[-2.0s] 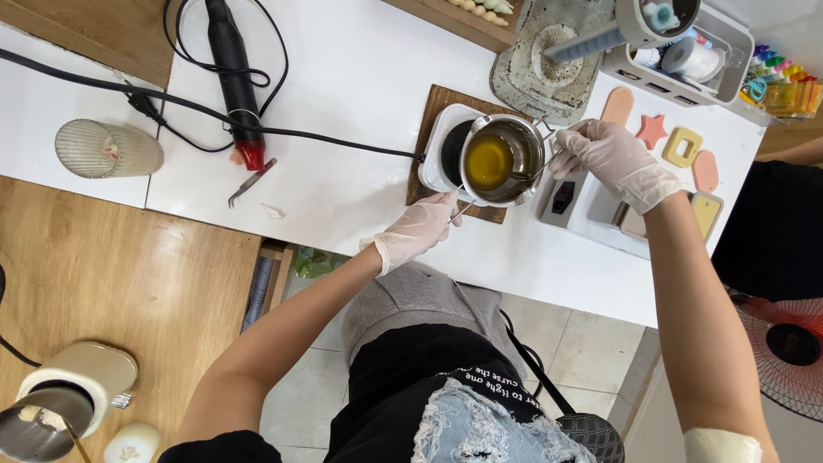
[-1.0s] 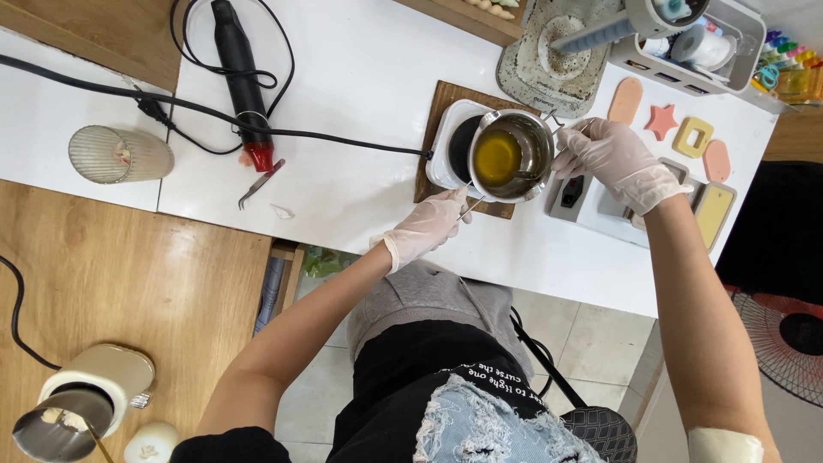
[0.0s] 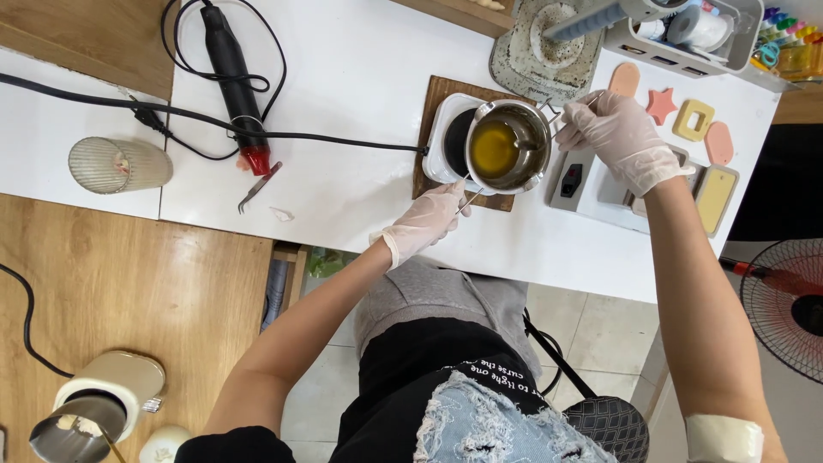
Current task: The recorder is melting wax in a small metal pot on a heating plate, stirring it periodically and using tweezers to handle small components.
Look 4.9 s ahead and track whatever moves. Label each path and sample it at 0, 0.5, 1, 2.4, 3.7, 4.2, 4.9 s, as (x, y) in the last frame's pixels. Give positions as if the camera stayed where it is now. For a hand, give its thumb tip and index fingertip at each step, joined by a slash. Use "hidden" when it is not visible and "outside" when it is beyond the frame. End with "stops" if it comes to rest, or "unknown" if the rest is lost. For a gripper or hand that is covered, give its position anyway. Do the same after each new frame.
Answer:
left hand: (460, 180)/(464, 215) (459, 182)/(463, 217) (459, 180)/(462, 215) (461, 178)/(464, 214) (461, 176)/(463, 210) (460, 175)/(458, 211) (456, 171)/(447, 208)

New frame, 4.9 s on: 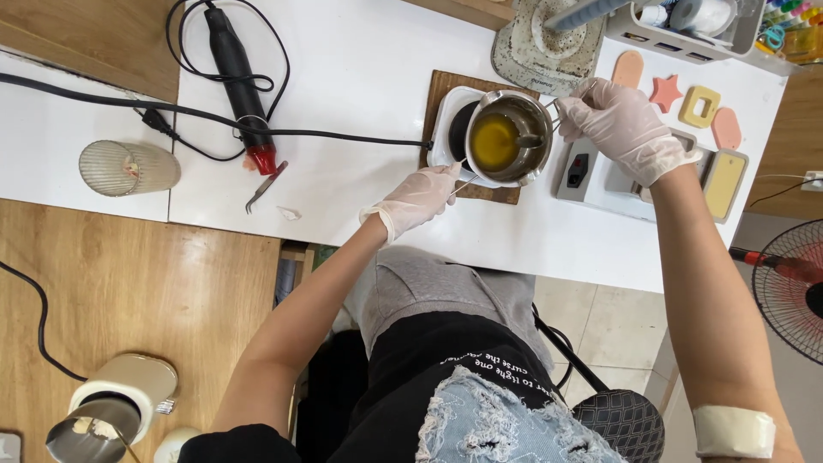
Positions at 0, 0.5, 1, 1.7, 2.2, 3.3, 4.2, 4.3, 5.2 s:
left hand: (459, 164)/(450, 202) (463, 166)/(452, 202) (458, 159)/(443, 198) (454, 153)/(435, 195) (451, 151)/(439, 189) (451, 153)/(435, 190) (453, 154)/(438, 192) (453, 154)/(438, 193) (452, 154)/(431, 193)
right hand: (563, 106)/(569, 116) (563, 92)/(566, 105) (561, 99)/(565, 113) (560, 91)/(560, 98) (552, 108)/(562, 117) (542, 101)/(560, 107) (573, 97)/(576, 112) (578, 94)/(579, 109) (573, 103)/(578, 115)

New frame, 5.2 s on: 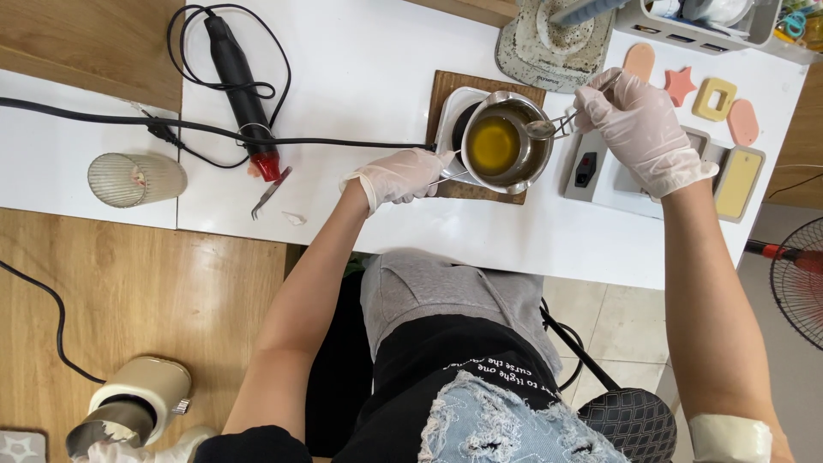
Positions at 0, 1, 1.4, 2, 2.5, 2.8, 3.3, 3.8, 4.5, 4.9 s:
small metal stirring spoon: (559, 122) (536, 143) (541, 130) (542, 139) (537, 126) (529, 119) (539, 122) (534, 144) (563, 132) (556, 137)
right hand: (578, 94)/(584, 106) (544, 120)/(553, 130) (550, 106)/(560, 117) (545, 100)/(563, 114) (538, 92)/(565, 101) (530, 97)/(551, 97) (544, 105)/(557, 103) (547, 136)/(548, 130) (561, 124)/(560, 123) (546, 123)/(540, 128)

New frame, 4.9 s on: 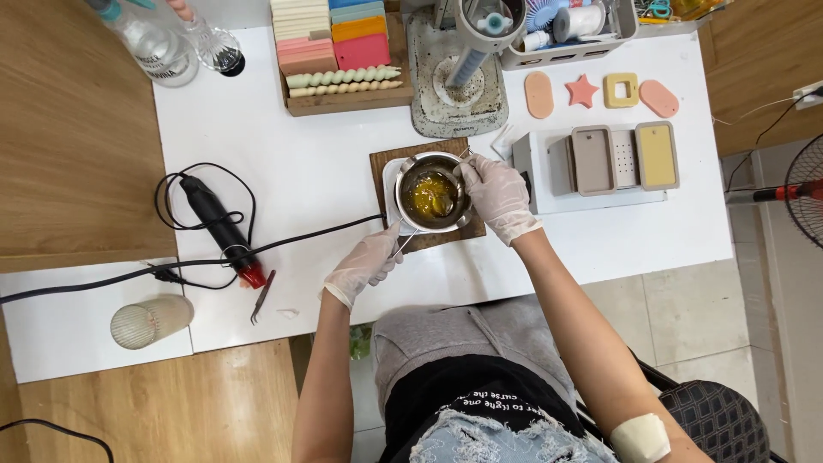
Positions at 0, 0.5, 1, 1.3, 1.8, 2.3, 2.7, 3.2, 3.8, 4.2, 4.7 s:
small steel melting pot with wire handle: (433, 193) (424, 187) (409, 191) (386, 203) stops
small metal stirring spoon: (457, 184) (441, 190) (399, 201) stops
left hand: (397, 219)/(395, 260) (393, 224)/(399, 259) (382, 237)/(383, 249) (392, 246)/(357, 242) (566, 319)/(536, 343) unknown
right hand: (460, 168)/(459, 172) (455, 178)/(450, 174) (462, 198)/(465, 175) (486, 212)/(480, 186) (510, 244)/(488, 234) (519, 257)/(499, 251) (507, 235)/(489, 226) (484, 211)/(474, 187) (412, 196)/(422, 152) (414, 185)/(425, 150) (418, 197)/(420, 153)

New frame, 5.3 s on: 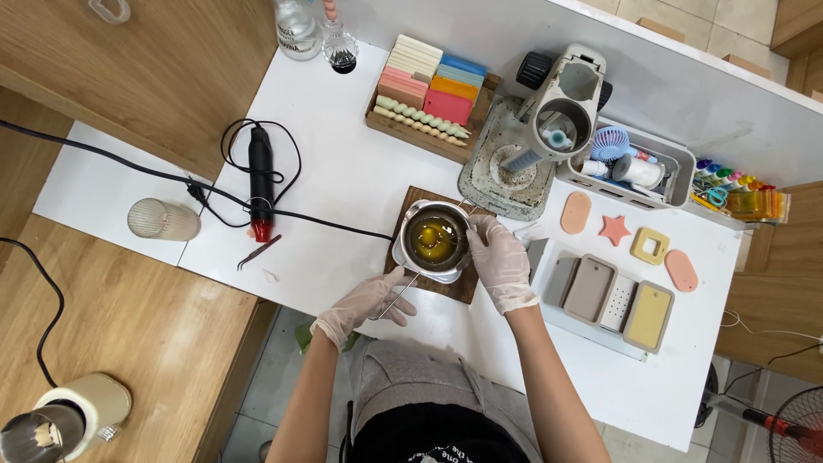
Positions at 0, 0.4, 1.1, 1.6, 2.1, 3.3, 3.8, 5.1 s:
left hand: (402, 267)/(413, 285) (404, 267)/(424, 296) (405, 272)/(426, 302) (406, 271)/(426, 302) (402, 264)/(417, 296) (401, 259)/(404, 298) (402, 259)/(403, 299) (404, 248)/(402, 290)
right hand: (469, 233)/(473, 222) (437, 235)/(438, 218) (431, 235)/(441, 236) (430, 233)/(441, 235) (433, 233)/(441, 239) (430, 245)/(451, 247) (438, 244)/(453, 247) (446, 231)/(462, 236)

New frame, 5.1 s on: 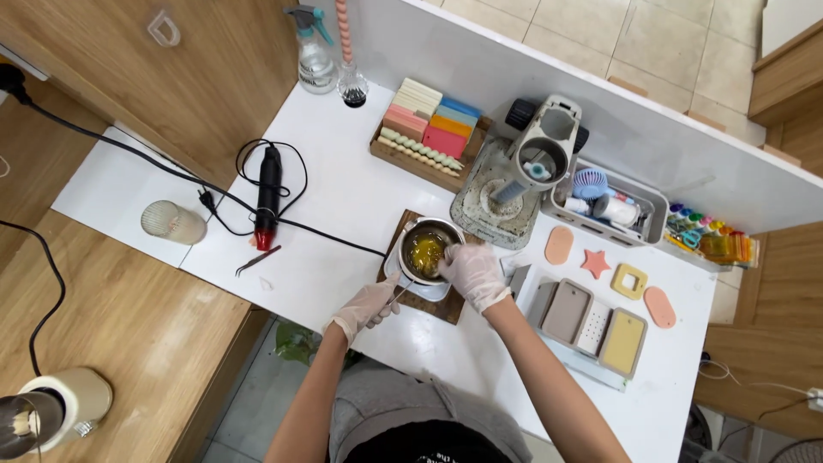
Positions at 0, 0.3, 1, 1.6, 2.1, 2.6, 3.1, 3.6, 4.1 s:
small metal stirring spoon: (437, 260) (434, 265) (433, 261) (432, 255) (439, 243) (432, 250) (441, 240) (453, 234) (453, 232)
right hand: (437, 258)/(451, 263) (436, 262)/(449, 262) (435, 252)/(449, 250) (437, 246)/(452, 254) (442, 242)/(455, 256) (442, 240)/(456, 251) (445, 238)/(445, 235) (467, 238)/(465, 231) (467, 244)/(464, 235)

